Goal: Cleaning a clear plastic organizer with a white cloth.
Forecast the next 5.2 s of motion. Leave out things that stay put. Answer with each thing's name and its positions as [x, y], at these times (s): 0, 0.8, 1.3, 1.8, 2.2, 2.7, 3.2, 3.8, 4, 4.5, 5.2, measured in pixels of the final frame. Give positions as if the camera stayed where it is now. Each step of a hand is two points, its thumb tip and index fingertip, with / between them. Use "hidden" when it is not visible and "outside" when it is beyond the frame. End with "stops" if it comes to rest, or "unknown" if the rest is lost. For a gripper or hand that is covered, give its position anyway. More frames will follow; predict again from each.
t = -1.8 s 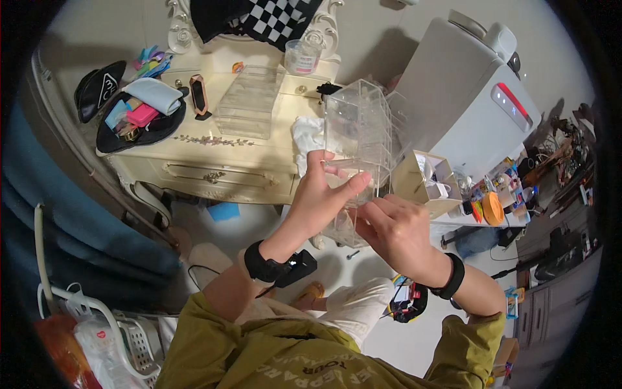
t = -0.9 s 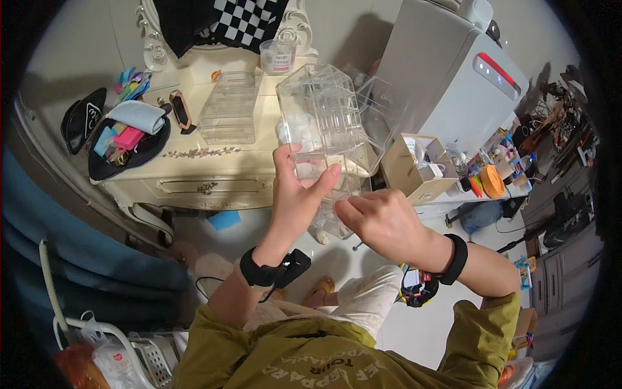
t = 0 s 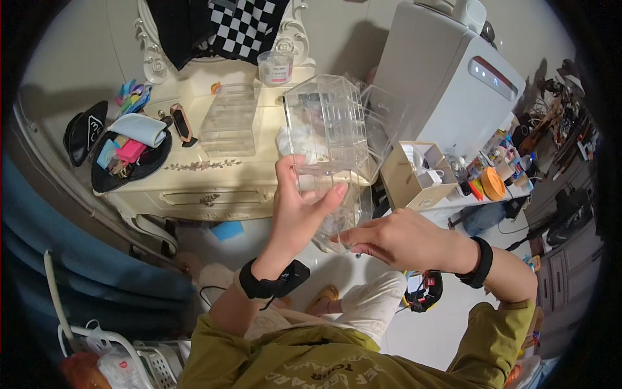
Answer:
clear plastic compartment organizer: [328, 159] [336, 155] [327, 147] [321, 144] [325, 141] [328, 147] [322, 167] [331, 181] [340, 182] [352, 185] [364, 211]
thin cotton swab: [339, 240] hidden hidden hidden hidden hidden [388, 223] hidden hidden hidden hidden
left hand: [342, 184]/[307, 156] [351, 184]/[315, 155] [348, 180]/[303, 148] [335, 181]/[296, 146] [334, 184]/[295, 145] [333, 179]/[299, 147] [291, 183]/[298, 169] [311, 210]/[297, 177] [324, 212]/[306, 179] [336, 225]/[314, 184] [362, 259]/[336, 197]
right hand: [356, 248]/[351, 240] [368, 238]/[356, 224] [355, 240]/[343, 228] [340, 234]/[340, 231] [345, 230]/[340, 216] [352, 233]/[348, 224] [406, 224]/[399, 217] [393, 258]/[392, 250] [358, 269]/[357, 262] [356, 282]/[353, 272] [392, 203]/[392, 189]

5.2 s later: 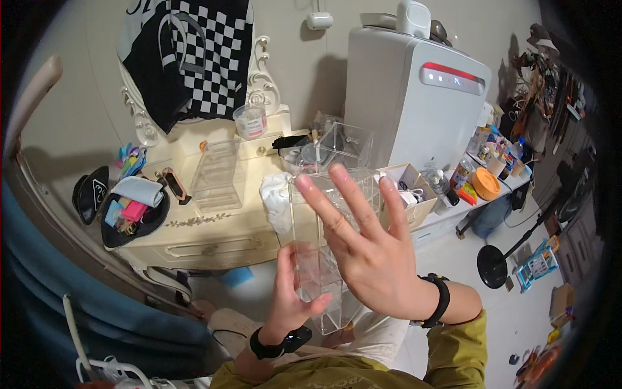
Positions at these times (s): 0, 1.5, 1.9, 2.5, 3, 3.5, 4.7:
clear plastic compartment organizer: [328, 248] [356, 225] [339, 221] [297, 238] [251, 268] [252, 274] [293, 306]
white cloth: [277, 199] [277, 199] [277, 199] [277, 199] [277, 199] [277, 199] [333, 251]
thin cotton swab: hidden hidden hidden [408, 244] [452, 295] hidden hidden
left hand: [331, 292]/[302, 240] [365, 282]/[315, 236] [355, 281]/[301, 235] [254, 259]/[281, 241] [232, 273]/[262, 257] [213, 294]/[244, 272] [313, 295]/[315, 278]
right hand: [337, 240]/[336, 228] [373, 218]/[360, 211] [351, 249]/[338, 244] [429, 241]/[408, 237] [464, 296]/[459, 297] [370, 272]/[364, 264] [320, 286]/[322, 241]

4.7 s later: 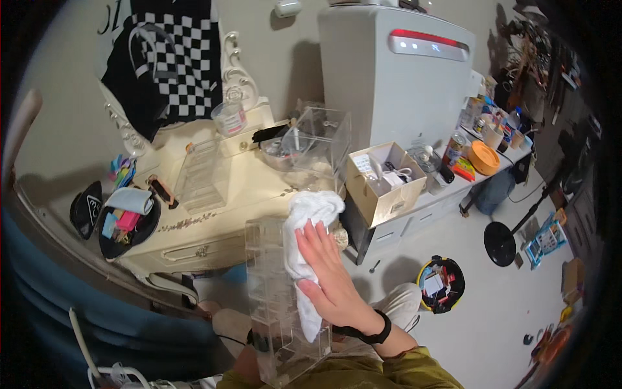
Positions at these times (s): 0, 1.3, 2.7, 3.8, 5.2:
clear plastic compartment organizer: [282, 301] [342, 281] [311, 267] [283, 264] [283, 250]
white cloth: [309, 243] [395, 294] [371, 277] [323, 296] [307, 291]
left hand: [301, 289]/[305, 271] [320, 290]/[310, 267] [266, 279]/[288, 250] [248, 265]/[283, 246] [254, 249]/[281, 233]
right hand: [300, 281]/[299, 234] [375, 256]/[359, 251] [355, 280]/[363, 276] [330, 318]/[314, 306] [319, 303]/[305, 285]

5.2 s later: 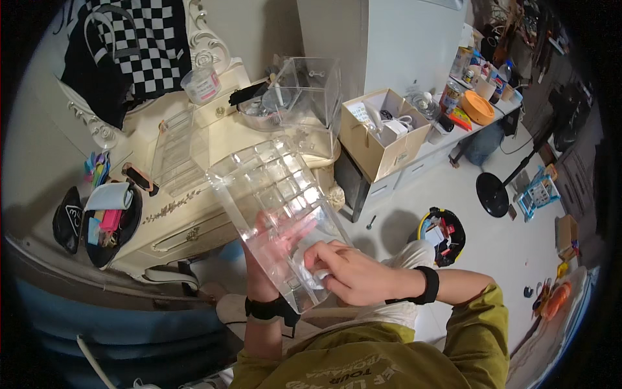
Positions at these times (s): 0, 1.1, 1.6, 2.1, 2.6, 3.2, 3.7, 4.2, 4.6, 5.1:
clear plastic compartment organizer: [280, 222] [285, 205] [296, 188] [303, 178] [294, 187] [287, 190] [278, 189] [260, 185] [267, 187] [274, 195]
white cloth: [315, 265] [331, 248] [340, 247] [343, 240] [351, 235] [354, 230] [345, 221] [338, 224] [339, 231] [343, 204]
left hand: [248, 227]/[275, 203] [249, 205]/[281, 194] [285, 187]/[282, 193] [300, 187]/[286, 188] [282, 183]/[283, 187] [262, 179]/[277, 181] [256, 185]/[258, 179] [246, 195]/[265, 190] [249, 197]/[263, 185] [253, 201]/[261, 189]
right hand: [329, 275]/[311, 258] [330, 278]/[311, 236] [367, 260]/[343, 198] [357, 255]/[348, 191] [360, 238]/[361, 190] [364, 242]/[358, 199] [350, 235]/[350, 198] [329, 235]/[328, 219] [350, 226]/[342, 213] [357, 216]/[342, 196]

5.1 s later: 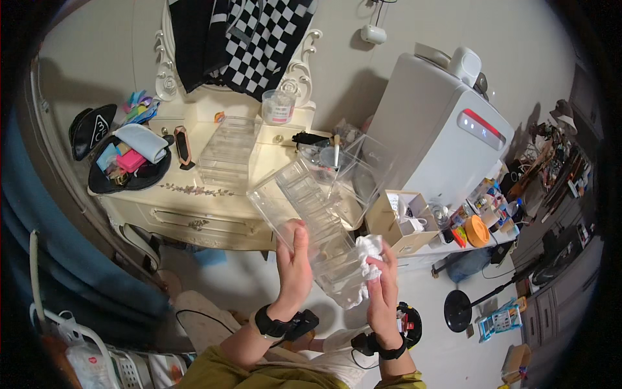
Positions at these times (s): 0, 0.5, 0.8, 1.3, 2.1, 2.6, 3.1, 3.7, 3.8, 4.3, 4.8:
clear plastic compartment organizer: [313, 231] [317, 227] [321, 232] [309, 230] [323, 227] [333, 226] [347, 233] [346, 238] [342, 238] [334, 237] [334, 242]
white cloth: [365, 261] [374, 275] [359, 291] [344, 286] [335, 291] [338, 290] [336, 297] [332, 300] [330, 300] [331, 297] [324, 299]
left hand: [297, 228]/[302, 221] [310, 235]/[311, 234] [309, 229]/[312, 230] [295, 225]/[308, 229] [313, 223]/[317, 231] [328, 218]/[322, 227] [349, 227]/[330, 229] [343, 231]/[328, 234] [340, 229]/[328, 234] [334, 226]/[321, 233] [333, 230]/[316, 238]
right hand: [372, 273]/[367, 255] [365, 277]/[373, 263] [372, 285]/[362, 274] [369, 293]/[359, 284] [370, 289]/[339, 281] [366, 293]/[330, 278] [362, 301]/[323, 281] [348, 321]/[318, 285] [341, 323]/[316, 283] [336, 312]/[318, 285] [331, 315]/[311, 286]

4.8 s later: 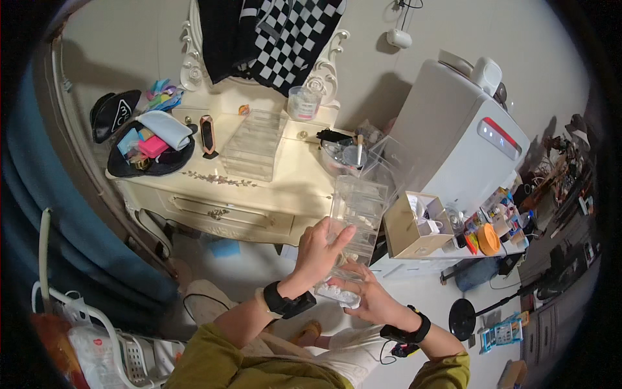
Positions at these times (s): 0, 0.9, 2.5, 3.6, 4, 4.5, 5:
clear plastic compartment organizer: [354, 237] [360, 231] [331, 229] [355, 238] [355, 231] [329, 232] [352, 241]
white cloth: [339, 294] [335, 289] [370, 258] [351, 280] [348, 273] [359, 263] [344, 285]
left hand: [354, 225]/[336, 233] [357, 221]/[342, 226] [317, 216]/[321, 225] [354, 233]/[339, 238] [351, 232]/[338, 231] [314, 214]/[318, 229] [346, 242]/[332, 243]
right hand: [344, 310]/[328, 280] [337, 304]/[326, 272] [362, 264]/[366, 246] [366, 280]/[347, 273] [371, 274]/[341, 268] [362, 264]/[349, 250] [350, 293]/[338, 278]

